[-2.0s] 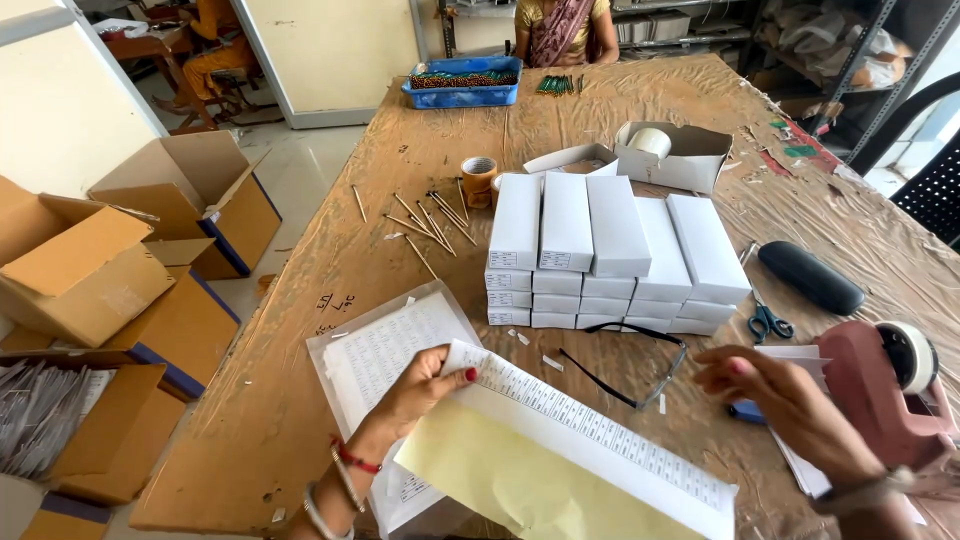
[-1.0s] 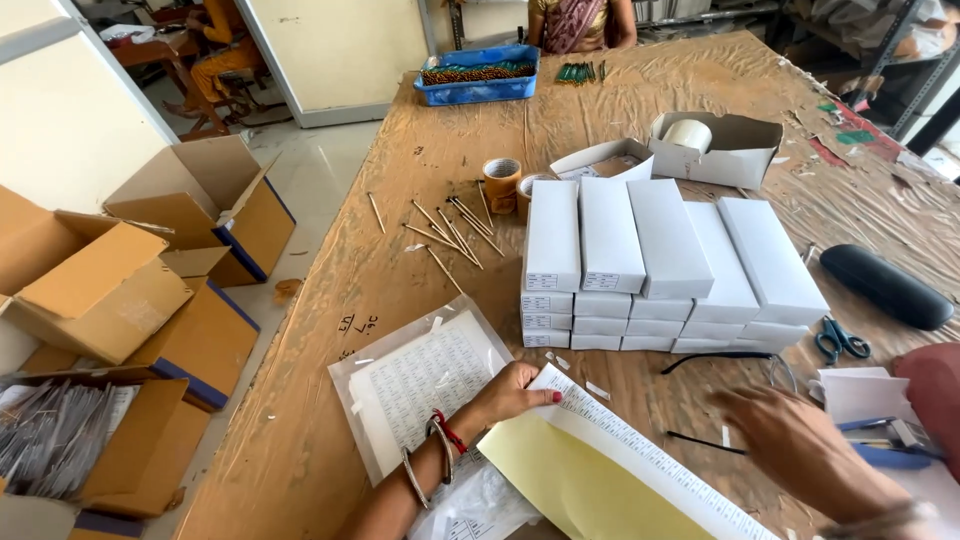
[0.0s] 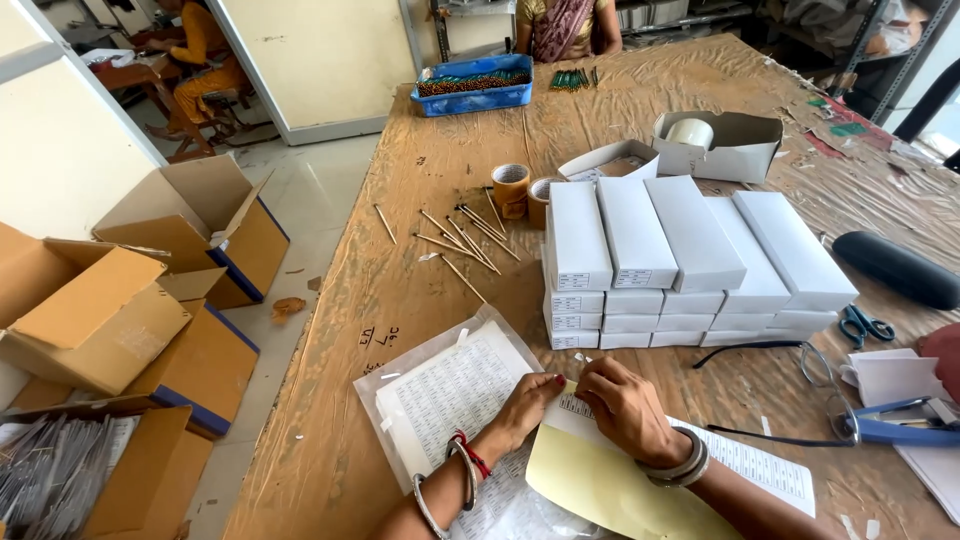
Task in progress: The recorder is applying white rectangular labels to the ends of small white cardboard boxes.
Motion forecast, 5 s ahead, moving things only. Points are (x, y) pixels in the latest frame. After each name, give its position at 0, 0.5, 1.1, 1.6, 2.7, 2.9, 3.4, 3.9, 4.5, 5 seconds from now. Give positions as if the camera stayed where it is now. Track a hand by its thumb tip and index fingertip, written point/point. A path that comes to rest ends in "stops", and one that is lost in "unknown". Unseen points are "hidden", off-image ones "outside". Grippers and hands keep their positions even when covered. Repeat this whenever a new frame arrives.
yellow label backing sheet: (660, 477) (661, 474) (661, 471) (661, 474) (657, 469) (654, 464) (654, 462) stops
small white printed label: (578, 405) (624, 309) (619, 307) stops
small white printed label: hidden hidden hidden hidden (598, 405) (600, 376) (621, 328) stops
left hand: (563, 376)/(572, 398) (570, 384)/(577, 403) (569, 384)/(576, 403) (569, 384)/(576, 404) (581, 393)/(583, 398) stops
right hand: (585, 394)/(585, 387) (639, 316)/(644, 313) (636, 315)/(640, 313) (636, 312)/(640, 306) (602, 399)/(602, 389) (618, 370)/(619, 365) (635, 334)/(639, 330) (637, 330)/(642, 326) (636, 324)/(641, 321) (616, 358)/(607, 359)

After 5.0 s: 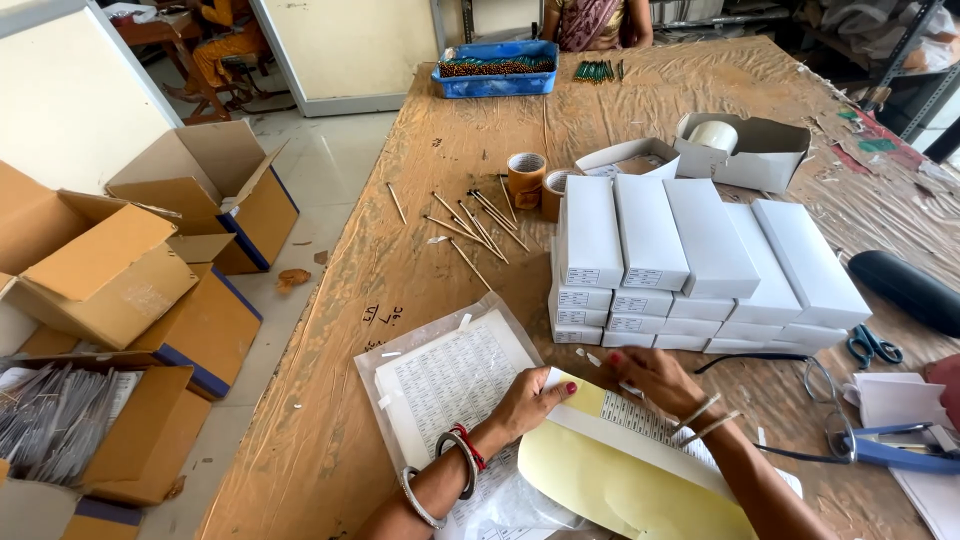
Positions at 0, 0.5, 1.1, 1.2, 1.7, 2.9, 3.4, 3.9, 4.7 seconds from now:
small white printed label: hidden (601, 406) (618, 343) stops
small white printed label: hidden hidden hidden hidden hidden (621, 404) (662, 350) (713, 298) (706, 288)
right hand: (616, 361)/(606, 360) (605, 393)/(610, 387) (629, 348)/(634, 343) (630, 349)/(637, 343) (632, 348)/(638, 343) (620, 407)/(628, 389) (667, 354)/(674, 349) (726, 305)/(732, 302) (719, 295)/(727, 291)

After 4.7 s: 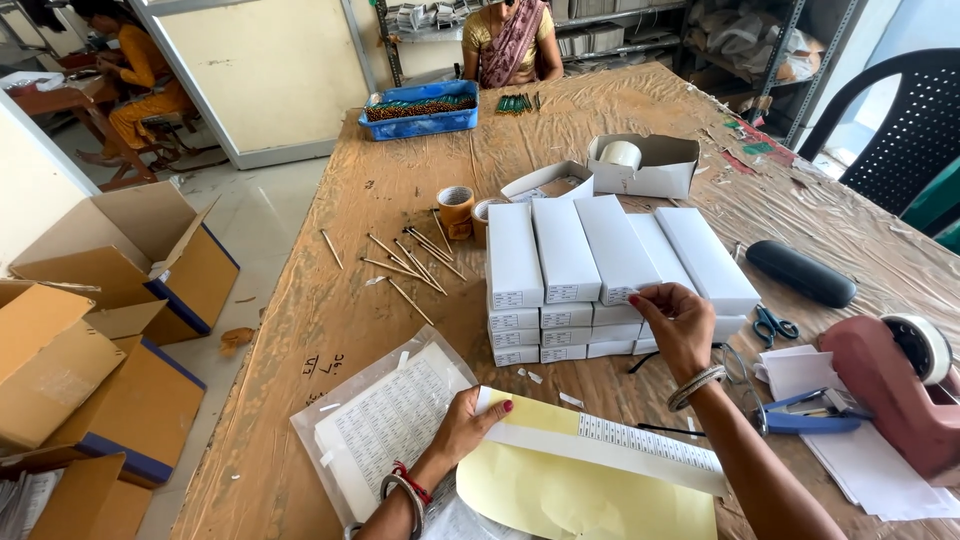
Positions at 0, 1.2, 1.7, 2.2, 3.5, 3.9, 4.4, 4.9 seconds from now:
small white printed label: hidden hidden hidden (587, 444) (613, 318) stops
right hand: (634, 299)/(641, 294) (626, 301)/(634, 269) (583, 398)/(582, 381) (582, 438)/(591, 428) (628, 323)/(630, 319) (624, 318)/(634, 317) (605, 362)/(594, 359) (607, 436)/(613, 418)

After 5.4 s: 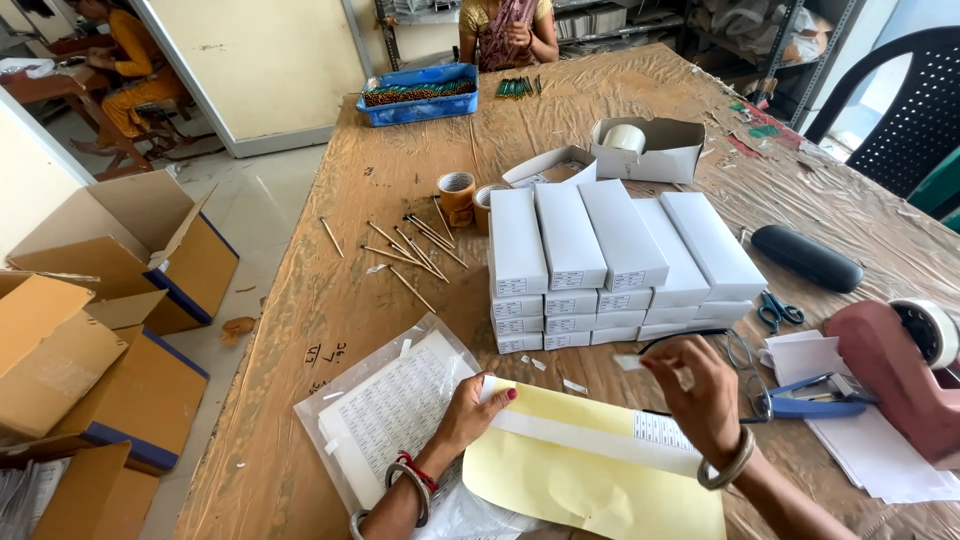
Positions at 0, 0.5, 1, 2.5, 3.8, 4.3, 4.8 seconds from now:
small white printed label: (630, 361) (609, 323) stops
small white printed label: hidden hidden hidden (637, 418) (619, 338) (605, 339) (603, 339)
right hand: (646, 363)/(652, 357) (621, 325)/(628, 321) (622, 324)/(628, 317) (639, 414)/(645, 405) (632, 343)/(637, 339) (619, 350)/(625, 345) (616, 350)/(624, 346)

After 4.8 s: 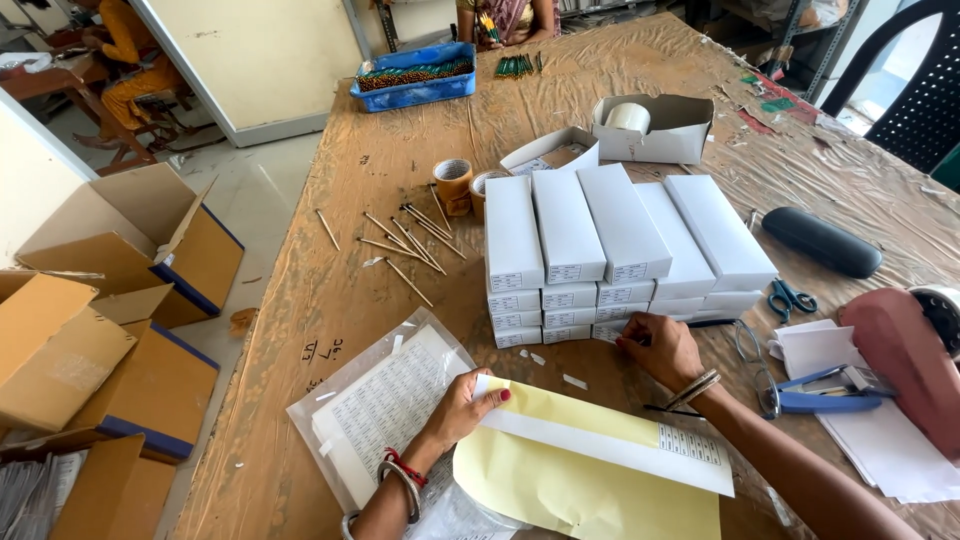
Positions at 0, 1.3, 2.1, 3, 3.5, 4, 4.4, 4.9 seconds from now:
yellow label backing sheet: (591, 461) (592, 458) (599, 462) (597, 466) (607, 449) (620, 458) (632, 454) (630, 458)
dark-framed eyeglasses: (726, 364) (726, 364) (711, 380) (405, 374) stops
small white printed label: hidden hidden hidden hidden hidden (686, 418) (700, 407) (674, 333)
left hand: (509, 392)/(499, 397) (508, 392)/(499, 396) (517, 396)/(506, 398) (511, 388)/(512, 384) (521, 389)/(510, 384) (652, 413)/(642, 402) (666, 389)/(649, 396) (673, 396)/(653, 397)
right hand: (622, 342)/(630, 337) (623, 341)/(621, 337) (751, 436)/(748, 413) (507, 393)/(490, 380) (674, 422)/(675, 400) (677, 407)/(681, 392) (685, 399)/(689, 389) (684, 336)/(688, 328)

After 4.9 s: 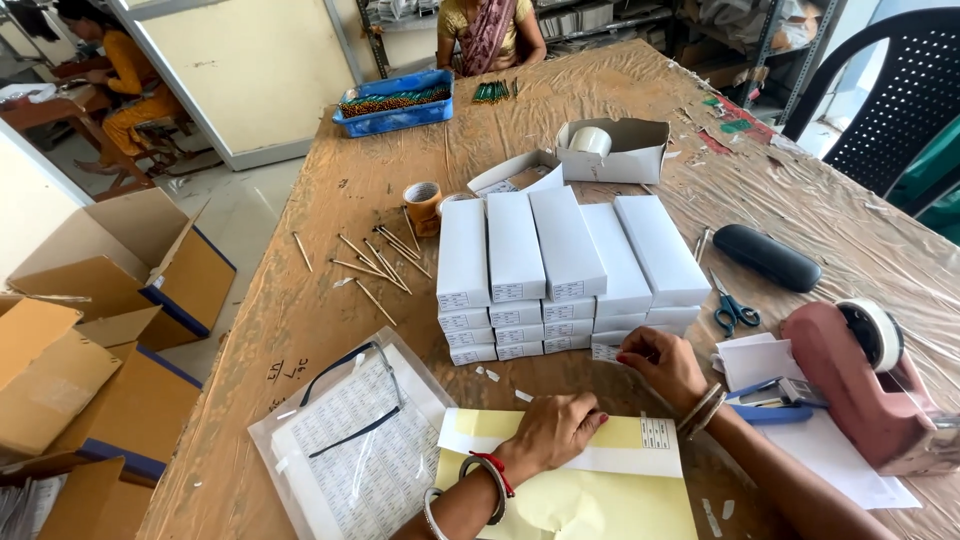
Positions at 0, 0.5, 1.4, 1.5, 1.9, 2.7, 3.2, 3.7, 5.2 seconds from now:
yellow label backing sheet: (562, 477) (560, 474) (556, 474) (557, 474) (546, 444) stops
small white printed label: (655, 434) (654, 433) (653, 433) (654, 433) (622, 384) (616, 391) (612, 392) (614, 327) (608, 324)
left hand: (604, 415)/(587, 416) (603, 414)/(587, 417) (601, 415)/(585, 415) (601, 416)/(584, 416) (572, 380)/(560, 386) (582, 389)/(571, 390) stops
right hand: (622, 355)/(627, 348) (621, 347)/(625, 343) (623, 342)/(620, 338) (618, 352)/(606, 345) (618, 402)/(615, 382) (615, 387)/(610, 376) (622, 387)/(610, 380) (630, 333)/(634, 327) (620, 353)/(627, 349)

